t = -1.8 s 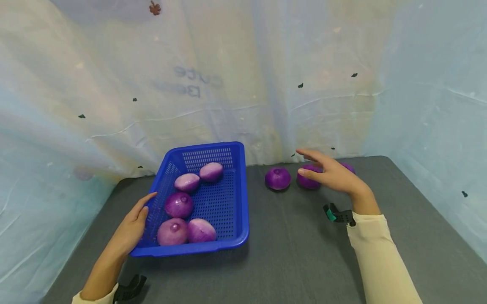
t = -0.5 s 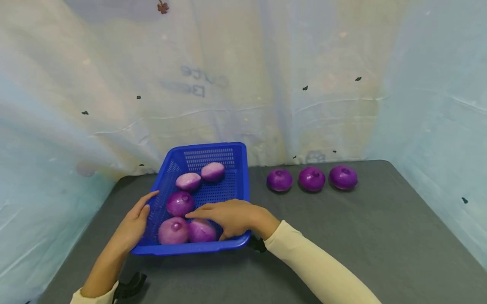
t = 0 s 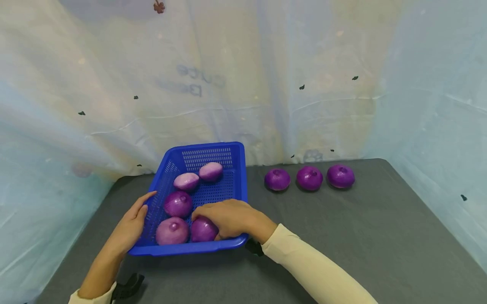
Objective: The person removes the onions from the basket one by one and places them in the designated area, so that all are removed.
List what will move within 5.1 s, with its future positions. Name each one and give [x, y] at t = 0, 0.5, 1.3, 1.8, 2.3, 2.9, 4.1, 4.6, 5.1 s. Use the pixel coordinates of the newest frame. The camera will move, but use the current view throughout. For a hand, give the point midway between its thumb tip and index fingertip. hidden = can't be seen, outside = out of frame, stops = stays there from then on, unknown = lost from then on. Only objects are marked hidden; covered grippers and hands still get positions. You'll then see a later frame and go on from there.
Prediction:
purple onion: [204, 230] [209, 212] [241, 196] [246, 195] [249, 193] [272, 182] [283, 193] [282, 204] [281, 207]
right hand: [199, 233] [203, 213] [238, 197] [243, 197] [247, 196] [269, 183] [279, 193] [279, 203] [278, 206]

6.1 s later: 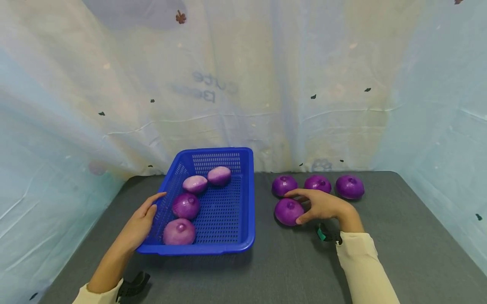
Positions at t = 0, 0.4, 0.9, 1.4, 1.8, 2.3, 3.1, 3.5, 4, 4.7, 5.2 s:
purple onion: [219, 176] [219, 176] [219, 176] [219, 176] [219, 176] [219, 176] [217, 177] [217, 181] [211, 192] [216, 196] [215, 199]
right hand: [289, 209] [289, 202] [284, 198] [274, 202] [267, 202] [229, 187] [216, 184] [214, 185] [207, 191] [208, 196] [212, 200]

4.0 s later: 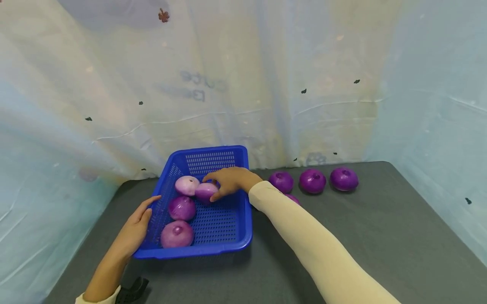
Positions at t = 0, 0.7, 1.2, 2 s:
right hand: [202, 191] [204, 196] [208, 200] [201, 195]

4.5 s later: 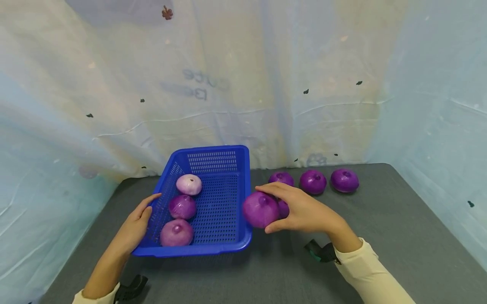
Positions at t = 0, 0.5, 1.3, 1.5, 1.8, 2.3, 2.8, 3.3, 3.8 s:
purple onion: [260, 209] [281, 200] [303, 196] [311, 192] [319, 187] [322, 190] [323, 193] [322, 202] [321, 207]
right hand: [257, 210] [278, 200] [300, 197] [307, 191] [316, 188] [318, 190] [320, 194] [318, 202] [318, 208]

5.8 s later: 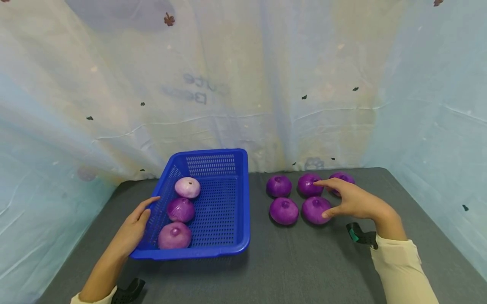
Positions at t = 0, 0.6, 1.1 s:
right hand: [315, 200] [263, 189] [199, 188]

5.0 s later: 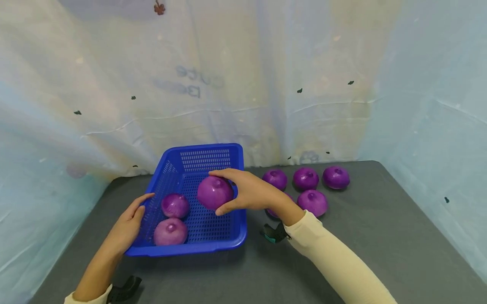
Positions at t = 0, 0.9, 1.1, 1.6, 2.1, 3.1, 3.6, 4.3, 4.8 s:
purple onion: [215, 193] [242, 209] [243, 209] [257, 201] [289, 184] [343, 185] [348, 185] [350, 192] [347, 197]
right hand: [209, 194] [236, 209] [236, 209] [251, 202] [284, 187] [336, 187] [342, 187] [346, 193] [343, 198]

